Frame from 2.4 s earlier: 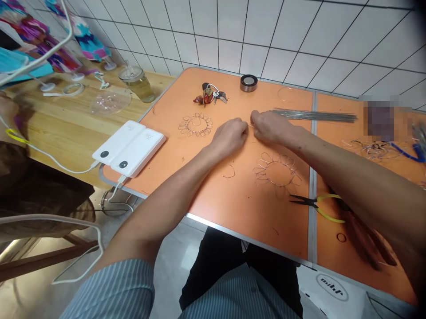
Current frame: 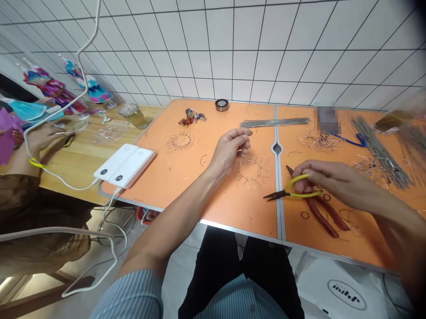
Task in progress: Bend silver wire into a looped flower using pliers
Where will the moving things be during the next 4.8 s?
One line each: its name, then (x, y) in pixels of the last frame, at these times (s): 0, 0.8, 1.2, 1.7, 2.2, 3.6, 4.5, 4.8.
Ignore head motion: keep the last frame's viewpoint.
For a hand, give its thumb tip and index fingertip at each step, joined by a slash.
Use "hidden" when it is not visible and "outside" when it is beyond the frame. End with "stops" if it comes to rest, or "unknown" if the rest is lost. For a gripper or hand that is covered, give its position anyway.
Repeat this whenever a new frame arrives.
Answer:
yellow-handled pliers: (288, 191) (283, 189) (262, 146) (275, 148) (279, 151) hidden (278, 159) (278, 159)
short silver wire piece: (250, 135) (252, 140) (253, 141) (258, 141) stops
left hand: (248, 137)/(250, 135) (250, 138)/(250, 139) (259, 137)/(255, 139) (261, 141)/(259, 140) (261, 144)/(258, 143) (259, 143)/(254, 145) (261, 144)/(258, 146) (260, 144)/(258, 145)
right hand: (296, 172)/(294, 183) (289, 183)/(293, 190) (261, 150)/(267, 152) (272, 148)/(273, 164) (275, 152)/(275, 158) unknown

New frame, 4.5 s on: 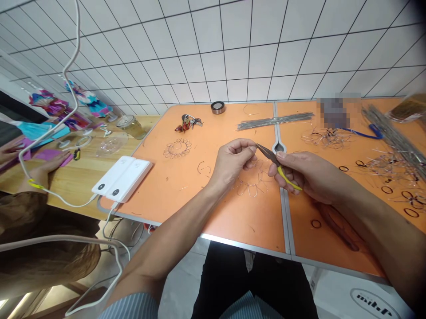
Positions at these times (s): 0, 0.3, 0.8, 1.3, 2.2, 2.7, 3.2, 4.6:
yellow-handled pliers: (278, 163) (278, 163) (279, 163) (279, 160) (279, 156) (310, 158) (329, 169) (329, 169)
short silver wire piece: (256, 146) (256, 146) (255, 147) (254, 148) (251, 147) (251, 148) (263, 153) (264, 155)
left hand: (258, 147)/(256, 148) (258, 146)/(256, 147) (259, 148)/(257, 151) (256, 150)/(255, 153) (253, 145)/(250, 148) (254, 143)/(246, 146) (253, 144)/(250, 147) (240, 142)/(237, 143)

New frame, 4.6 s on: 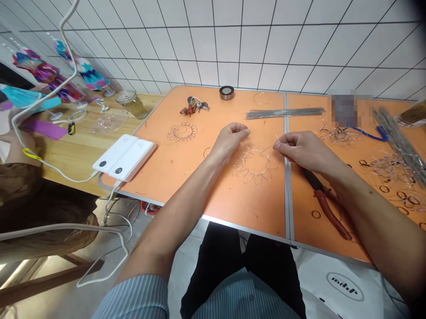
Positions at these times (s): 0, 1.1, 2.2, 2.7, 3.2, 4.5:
large looped silver wire flower: (255, 163) (266, 156) (270, 161) (268, 162) (268, 165) (270, 169)
short silver wire piece: (274, 146) (314, 118) (280, 141) (274, 145) (275, 143) (279, 145)
left hand: (250, 131)/(247, 132) (262, 142)/(262, 145) (271, 144)/(269, 148) (270, 144)/(269, 147) (272, 148)/(271, 151) (275, 149)/(274, 152)
right hand: (275, 146)/(279, 154) (315, 120)/(311, 123) (288, 140)/(277, 144) (283, 144)/(274, 150) (285, 143)/(275, 150) (288, 142)/(280, 149)

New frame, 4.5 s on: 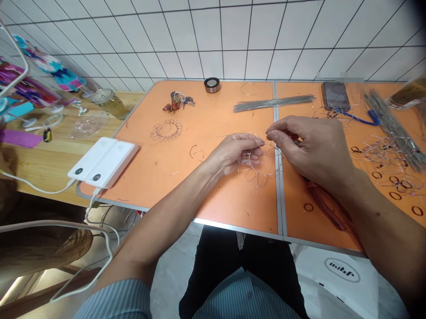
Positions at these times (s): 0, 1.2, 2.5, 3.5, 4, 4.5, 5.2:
large looped silver wire flower: (258, 163) (260, 165) (260, 163) (258, 160) (257, 150) stops
short silver wire piece: (266, 136) (266, 138) (268, 135) (264, 132) (259, 123) stops
left hand: (263, 141)/(262, 145) (267, 143)/(261, 148) (268, 142)/(263, 147) (264, 140)/(259, 144) (259, 130)/(252, 135) (257, 128)/(251, 134) (256, 127)/(251, 133)
right hand: (275, 132)/(267, 141) (275, 133)/(273, 141) (277, 130)/(275, 136) (265, 125)/(271, 131) (253, 113)/(265, 121) stops

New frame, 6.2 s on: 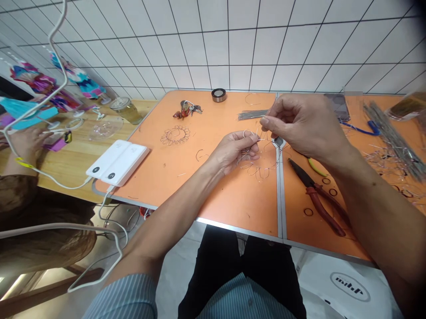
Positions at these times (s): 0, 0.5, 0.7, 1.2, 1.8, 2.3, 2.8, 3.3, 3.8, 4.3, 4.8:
large looped silver wire flower: (258, 156) (259, 156) (259, 156) (258, 157) (258, 157) (258, 156) (240, 126) (234, 120) (230, 120) (233, 121) (244, 138)
short silver wire piece: (260, 129) (260, 130) (260, 130) (259, 129) (259, 130) (259, 130) hidden hidden (244, 156) (247, 154) (285, 115)
left hand: (262, 134)/(255, 142) (264, 135)/(256, 143) (263, 135)/(255, 143) (266, 136)/(252, 142) (268, 137)/(253, 144) (267, 135)/(253, 142) (233, 106)/(225, 116) (221, 100)/(215, 113) (215, 95)/(212, 111) (219, 100)/(213, 113) (244, 113)/(234, 127)
right hand: (257, 121)/(267, 127) (256, 119)/(268, 128) (258, 120)/(268, 127) (259, 120)/(267, 127) (258, 120)/(268, 127) (263, 122)/(266, 128) (307, 96)/(298, 94) (247, 157)/(244, 158) (249, 160)/(244, 153) (251, 154)/(249, 158) (284, 101)/(296, 92)

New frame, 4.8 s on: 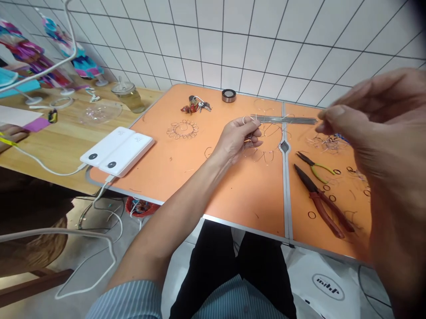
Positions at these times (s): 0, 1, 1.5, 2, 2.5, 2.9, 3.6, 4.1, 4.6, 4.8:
large looped silver wire flower: (261, 140) (269, 149) (269, 152) (269, 152) (270, 153) (270, 153) (270, 154) (270, 158) stops
short silver wire piece: (315, 123) (279, 125) (278, 127) (278, 127) (278, 127) (279, 127) (276, 129) (278, 130) (280, 132) (278, 133)
left hand: (265, 117)/(253, 129) (277, 128)/(270, 134) (278, 129)/(268, 138) (280, 129)/(268, 138) (280, 129)/(269, 138) (281, 131)/(268, 140) (280, 132)/(268, 140) (280, 136)/(267, 144) (278, 139)/(269, 137) (280, 141)/(273, 126)
right hand: (316, 110)/(332, 105) (284, 117)/(289, 116) (284, 121)/(288, 119) (285, 121)/(289, 119) (285, 121)/(290, 118) (286, 120)/(293, 119) (284, 125)/(287, 121) (283, 123)/(288, 118) (284, 125)/(285, 123) (282, 126)/(282, 124)

